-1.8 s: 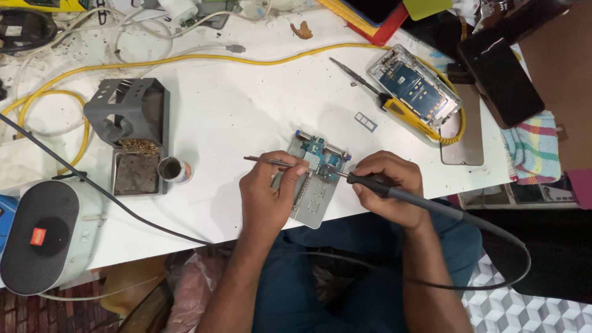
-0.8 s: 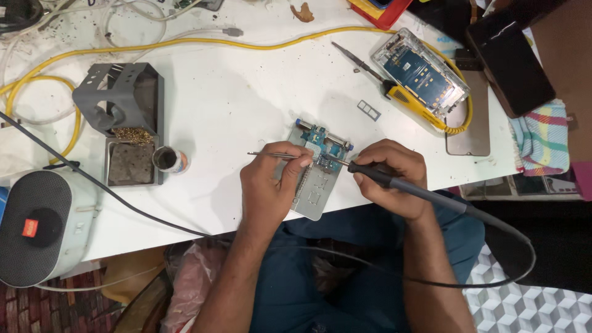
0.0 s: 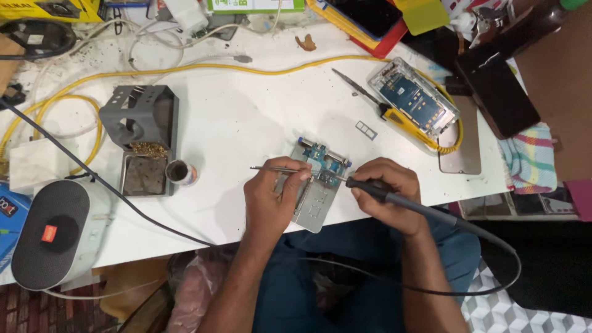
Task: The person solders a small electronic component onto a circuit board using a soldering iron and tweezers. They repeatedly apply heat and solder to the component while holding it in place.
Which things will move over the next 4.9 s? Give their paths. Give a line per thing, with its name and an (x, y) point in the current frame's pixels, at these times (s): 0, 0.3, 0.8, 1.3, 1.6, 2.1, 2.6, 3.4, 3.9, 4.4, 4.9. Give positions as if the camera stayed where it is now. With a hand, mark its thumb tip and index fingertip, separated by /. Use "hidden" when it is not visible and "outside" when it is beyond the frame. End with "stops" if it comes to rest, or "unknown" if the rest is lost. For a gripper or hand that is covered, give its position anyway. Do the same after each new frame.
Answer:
black and grey soldering iron: (391, 197) (405, 196) (399, 205) (399, 205) (399, 205) (400, 206) (399, 206) stops
left hand: (305, 170)/(299, 164) (308, 173)/(302, 167) (308, 175)/(302, 173) (308, 175)/(302, 168) (308, 174)/(302, 170) (308, 173)/(302, 170) (308, 173)/(302, 169) (307, 173)/(302, 169) (308, 173)/(301, 168) (306, 173)/(299, 168) (311, 176)/(308, 175)
right hand: (355, 191)/(356, 178) (367, 182)/(374, 176) (364, 194)/(369, 187) (365, 193)/(370, 184) (365, 194)/(370, 185) (365, 195)/(370, 187) (364, 195)/(370, 186) stops

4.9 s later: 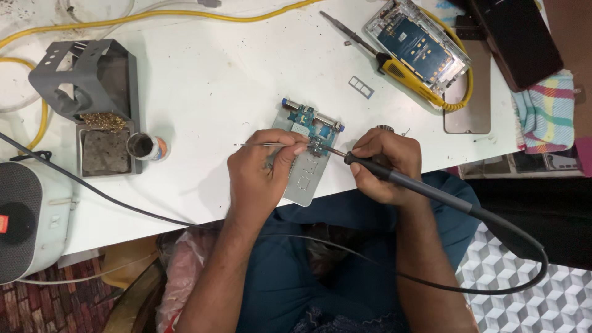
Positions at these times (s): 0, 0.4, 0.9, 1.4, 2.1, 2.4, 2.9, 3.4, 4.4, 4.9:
black and grey soldering iron: (393, 176) (392, 176) (392, 176) (396, 175) (392, 176) (391, 177) (401, 173) (391, 173) (418, 159) (399, 190)
right hand: (355, 166)/(364, 155) (354, 167)/(363, 155) (354, 169)/(362, 157) (359, 165)/(365, 153) (354, 166)/(360, 155) (353, 167)/(360, 155) (361, 160)/(368, 150) (354, 163)/(361, 153) (382, 137)/(398, 122) (358, 177)/(368, 168)

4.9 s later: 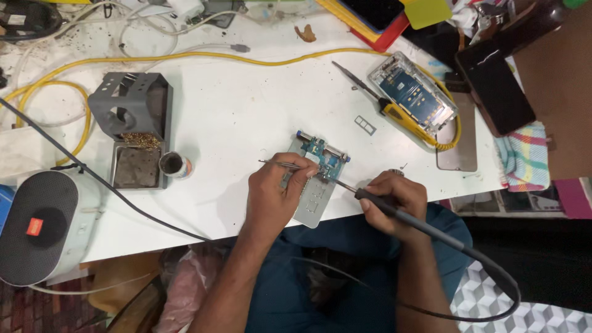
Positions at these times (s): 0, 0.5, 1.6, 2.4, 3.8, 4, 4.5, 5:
black and grey soldering iron: (400, 214) (395, 210) (395, 208) (397, 207) (425, 205) (438, 208) (446, 218) (431, 201)
metal tweezers: (289, 166) (291, 162) (289, 161) (289, 159) (272, 173) (275, 169) (262, 158) (264, 152)
left hand: (312, 166)/(305, 165) (311, 164)/(306, 163) (311, 163)/(306, 160) (311, 163)/(306, 160) (305, 184)/(295, 172) (306, 184)/(295, 172) (294, 167)/(285, 158) (295, 162)/(286, 151)
right hand: (363, 201)/(372, 193) (360, 195)/(371, 190) (360, 193)/(368, 188) (362, 193)/(369, 188) (389, 178)/(389, 191) (402, 174)/(400, 187) (410, 184)/(406, 195) (392, 181)/(388, 180)

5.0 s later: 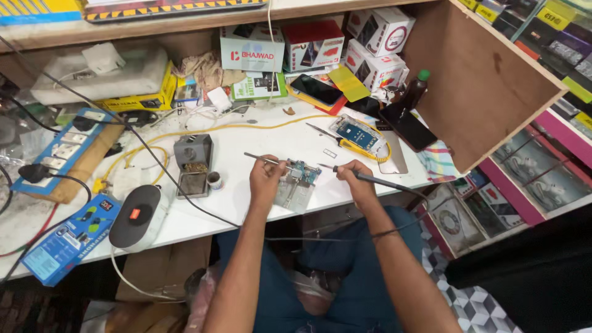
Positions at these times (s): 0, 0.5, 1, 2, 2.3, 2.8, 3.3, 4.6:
black and grey soldering iron: (366, 178) (363, 177) (360, 186) (354, 186) (354, 186) (348, 190) (349, 187) (341, 184)
left hand: (283, 165)/(278, 160) (282, 162)/(277, 157) (288, 167)/(283, 161) (290, 163)/(287, 159) (287, 162)/(285, 158) (283, 165)/(280, 160) (283, 162)/(278, 153) (282, 159)/(275, 147)
right hand: (340, 168)/(339, 170) (335, 169)/(336, 169) (339, 178)/(340, 178) (335, 178)/(336, 176) (335, 178)/(336, 176) (328, 184)/(330, 182) (329, 181)/(330, 178) (320, 179)/(322, 179)

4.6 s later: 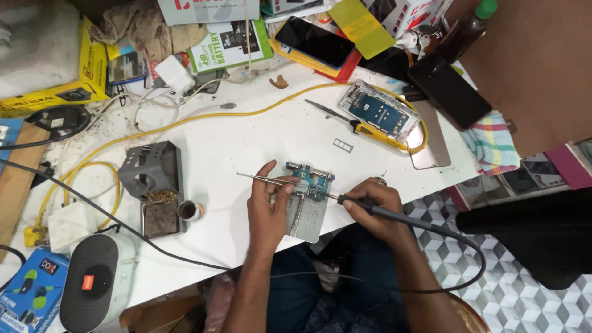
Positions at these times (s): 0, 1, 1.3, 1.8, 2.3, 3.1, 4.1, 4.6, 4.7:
left hand: (290, 183)/(276, 162) (289, 184)/(275, 164) (294, 183)/(289, 178) stops

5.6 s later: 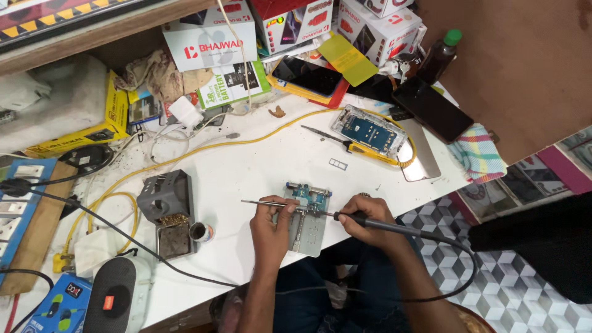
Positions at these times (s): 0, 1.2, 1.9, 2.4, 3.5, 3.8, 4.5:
black and grey soldering iron: (369, 222) (378, 214) (377, 212) (375, 216) (370, 215) stops
metal tweezers: (269, 203) (257, 205) (236, 231) (143, 277) (167, 242) stops
left hand: (292, 204)/(287, 202) (281, 204)/(273, 200) (249, 221)/(240, 220) (161, 261)/(151, 260) (189, 232)/(180, 234) (184, 234)/(180, 232) (183, 233)/(180, 231)
right hand: (341, 219)/(346, 215) (350, 206)/(350, 205) (352, 204)/(352, 199) (349, 207)/(349, 201) (344, 208)/(345, 203) stops

